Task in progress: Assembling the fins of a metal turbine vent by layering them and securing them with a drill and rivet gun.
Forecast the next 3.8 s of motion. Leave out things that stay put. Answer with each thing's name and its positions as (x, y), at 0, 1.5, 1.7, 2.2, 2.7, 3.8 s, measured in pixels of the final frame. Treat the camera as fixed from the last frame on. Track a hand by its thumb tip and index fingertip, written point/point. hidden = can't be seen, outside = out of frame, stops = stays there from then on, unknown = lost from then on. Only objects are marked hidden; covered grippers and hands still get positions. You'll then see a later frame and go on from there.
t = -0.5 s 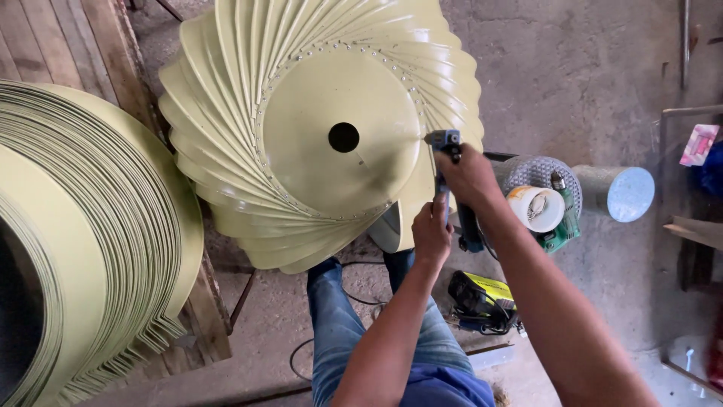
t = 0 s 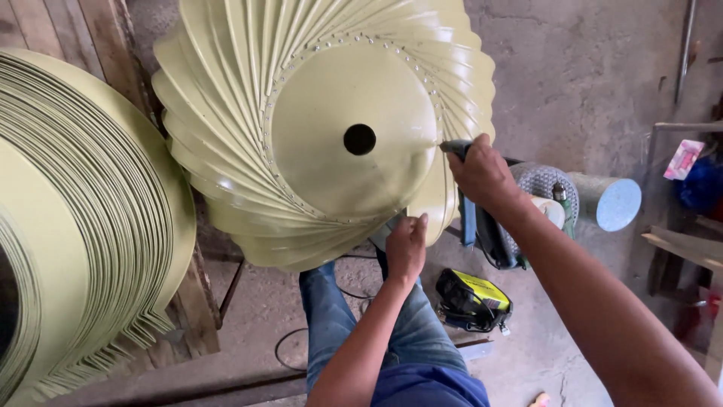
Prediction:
blue and black hand rivet gun: (471, 184) (468, 189) (463, 189) (463, 190) (468, 179) (454, 185)
left hand: (426, 212)/(424, 223) (421, 179)/(417, 180) (416, 149)/(421, 115) (423, 169)/(431, 115) (455, 200)/(444, 209) (443, 215)/(448, 238)
right hand: (451, 154)/(478, 150) (447, 161)/(478, 157) (449, 159)/(479, 156) (442, 161)/(472, 158) (453, 152)/(485, 153) (443, 207)/(457, 206)

